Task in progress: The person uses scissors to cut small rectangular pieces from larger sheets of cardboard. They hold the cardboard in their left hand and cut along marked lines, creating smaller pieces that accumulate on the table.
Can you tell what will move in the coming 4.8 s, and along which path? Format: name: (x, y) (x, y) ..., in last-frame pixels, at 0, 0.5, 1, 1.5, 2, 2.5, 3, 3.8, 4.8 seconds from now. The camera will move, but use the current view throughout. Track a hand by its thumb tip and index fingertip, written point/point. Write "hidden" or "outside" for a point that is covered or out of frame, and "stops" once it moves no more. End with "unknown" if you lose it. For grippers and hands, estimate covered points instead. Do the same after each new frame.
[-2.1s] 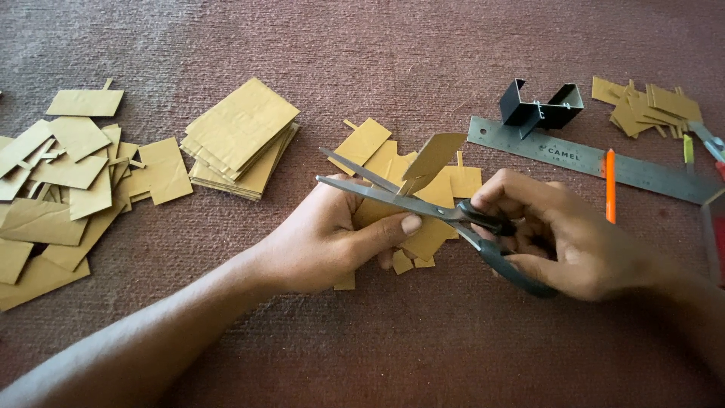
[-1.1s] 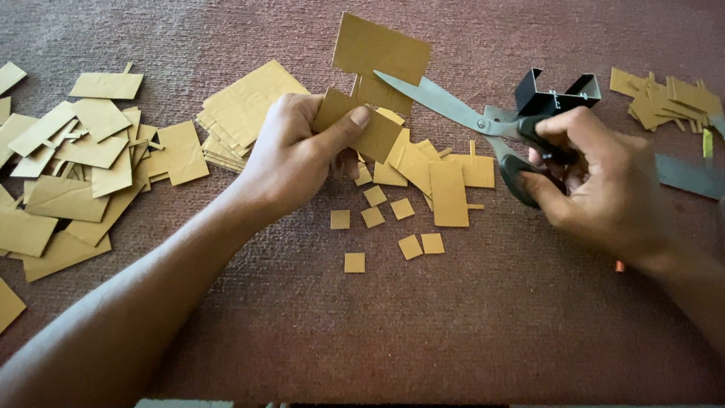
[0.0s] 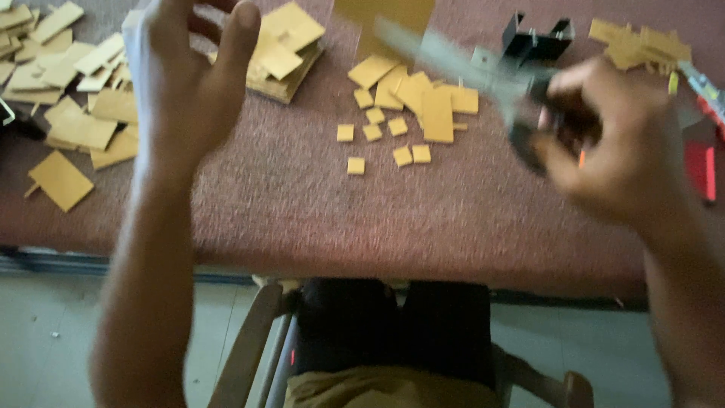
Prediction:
black-handled scissors: (498, 82) (437, 259) (415, 325) outside outside outside outside outside outside
tan cardboard piece with tab: (383, 18) (301, 267) (324, 375) outside outside outside outside outside outside
left hand: (250, 4)/(240, 14) (271, 246)/(252, 247) (305, 371)/(294, 341) outside/(278, 406) outside outside outside outside outside
right hand: (532, 122)/(549, 103) (459, 328)/(488, 244) outside/(431, 335) outside/(415, 394) outside outside outside outside outside

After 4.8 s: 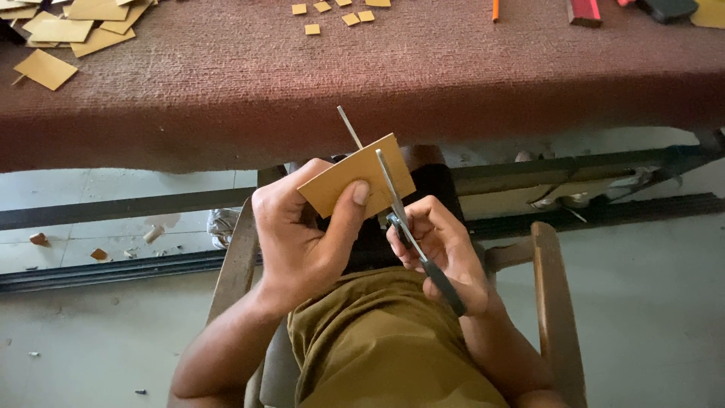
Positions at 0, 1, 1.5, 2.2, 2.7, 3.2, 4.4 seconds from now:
black-handled scissors: (403, 224) (402, 223) (394, 216) (389, 217) (412, 217) (416, 216) (407, 214)
tan cardboard piece with tab: (358, 181) (356, 181) (347, 178) (356, 165) (380, 184) (389, 190) (370, 171)
left hand: (361, 182)/(345, 209) (359, 183)/(346, 210) (350, 180)/(337, 208) (351, 178)/(328, 185) (384, 193)/(381, 223) (392, 190)/(393, 228) (383, 170)/(403, 167)
right hand: (425, 281)/(398, 236) (415, 275)/(399, 235) (401, 262)/(400, 237) (410, 281)/(391, 230) (417, 278)/(411, 217) (411, 265)/(409, 213) (393, 226)/(402, 209)

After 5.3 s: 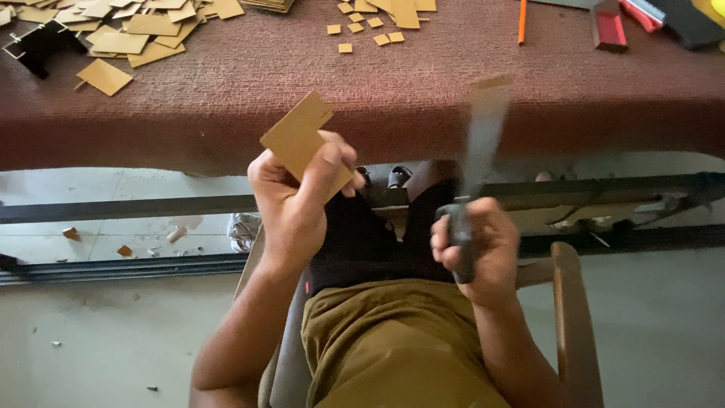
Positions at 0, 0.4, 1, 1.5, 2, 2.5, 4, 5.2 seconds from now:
black-handled scissors: (468, 193) (503, 160) (433, 222) (432, 217) (422, 219) (426, 219) (418, 218) (417, 218)
tan cardboard piece with tab: (306, 145) (346, 130) (320, 162) (362, 117) (401, 146) (414, 150) (408, 147) (405, 149)
left hand: (340, 144)/(344, 153) (353, 141)/(343, 135) (332, 171)/(324, 169) (348, 165)/(347, 169) (385, 188)/(379, 201) (397, 191)/(390, 204) (389, 182)/(391, 192) (386, 184)/(392, 195)
right hand: (441, 255)/(453, 223) (512, 204)/(473, 192) (438, 263)/(444, 227) (438, 257)/(444, 234) (447, 287)/(418, 238) (445, 277)/(421, 237) (418, 265)/(421, 240) (430, 283)/(414, 231)

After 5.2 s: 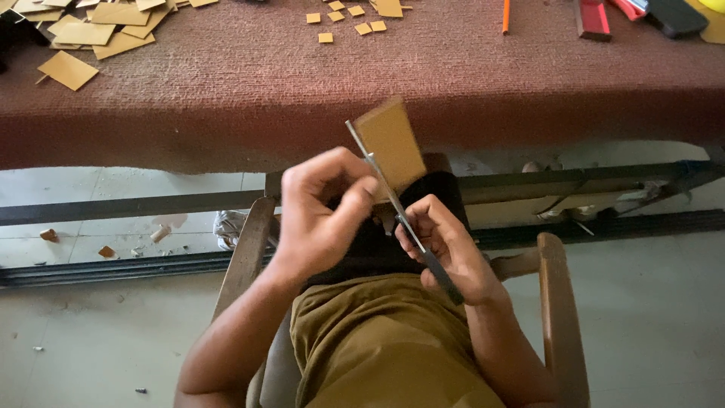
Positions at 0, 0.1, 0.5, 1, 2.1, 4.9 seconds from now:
black-handled scissors: (403, 215) (406, 213) (408, 201) (396, 207) (451, 122) (480, 142)
tan cardboard piece with tab: (390, 145) (367, 130) (376, 115) (319, 140) (298, 117) (218, 67)
small cardboard square: hidden (361, 177) (361, 173) hidden hidden (366, 63)
left hand: (371, 181)/(377, 193) (355, 170)/(361, 182) (359, 159)/(354, 168) (300, 125)/(305, 133) (275, 114)/(284, 100) outside
right hand: (417, 281)/(402, 228) (414, 271)/(405, 222) (406, 244)/(416, 220) (405, 256)/(416, 222) (445, 164)/(469, 156) (471, 190)/(496, 171)

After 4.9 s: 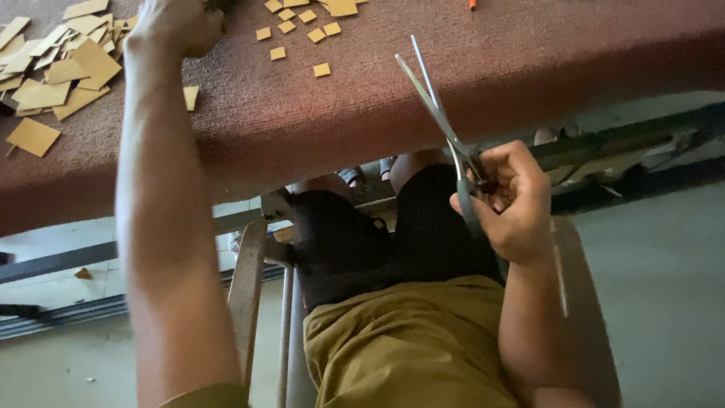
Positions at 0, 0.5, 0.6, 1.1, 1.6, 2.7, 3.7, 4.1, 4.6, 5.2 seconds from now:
black-handled scissors: (453, 142) (448, 144) (450, 144) (424, 159) (380, 216) (390, 227) (386, 226) (380, 224) (383, 231) (394, 236)
large marked cardboard sheet: hidden hidden (224, 16) (220, 9) (324, 142) (348, 158) (344, 160) (335, 167) (352, 185) (372, 194)
right hand: (450, 195)/(475, 170) (445, 197)/(467, 172) (446, 197)/(470, 172) (429, 212)/(441, 188) (402, 275)/(377, 227) (396, 291)/(390, 234) (400, 289)/(388, 238) (387, 278)/(387, 243) (391, 296)/(378, 245) (398, 295)/(386, 241)

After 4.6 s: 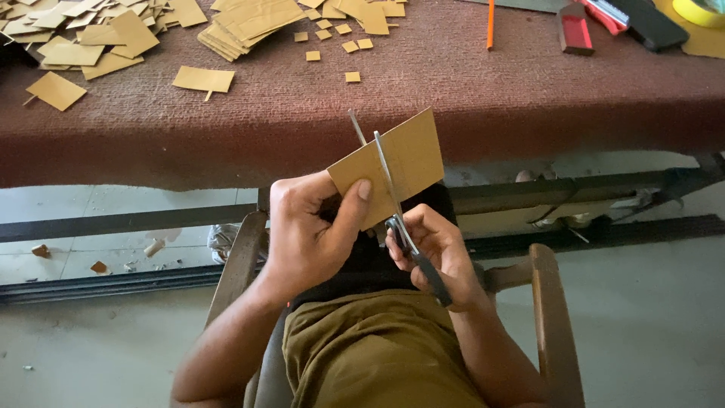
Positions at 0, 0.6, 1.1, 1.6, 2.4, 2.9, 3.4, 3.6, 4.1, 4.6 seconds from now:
black-handled scissors: (400, 220) (408, 227) (403, 224) (419, 204) (400, 219) (415, 217) (411, 219) (414, 217) (413, 212) (408, 209)
large marked cardboard sheet: (387, 168) (403, 179) (398, 181) (301, 105) (310, 128) (353, 157) (366, 188) (372, 186) (373, 184) (367, 182)
left hand: (358, 178)/(356, 217) (379, 191)/(372, 224) (374, 185)/(375, 203) (322, 141)/(285, 131) (317, 142)/(320, 153) (358, 168)/(353, 171) (375, 193)/(369, 206) (380, 191)/(376, 206) (377, 190)/(378, 202) (370, 187)/(371, 202)
right hand: (406, 276)/(390, 235) (411, 277)/(397, 234) (403, 269)/(397, 234) (430, 222)/(419, 224) (430, 279)/(408, 235) (433, 271)/(410, 228) (420, 271)/(411, 233) (424, 267)/(411, 231) (422, 266)/(410, 229) (408, 257)/(411, 231)

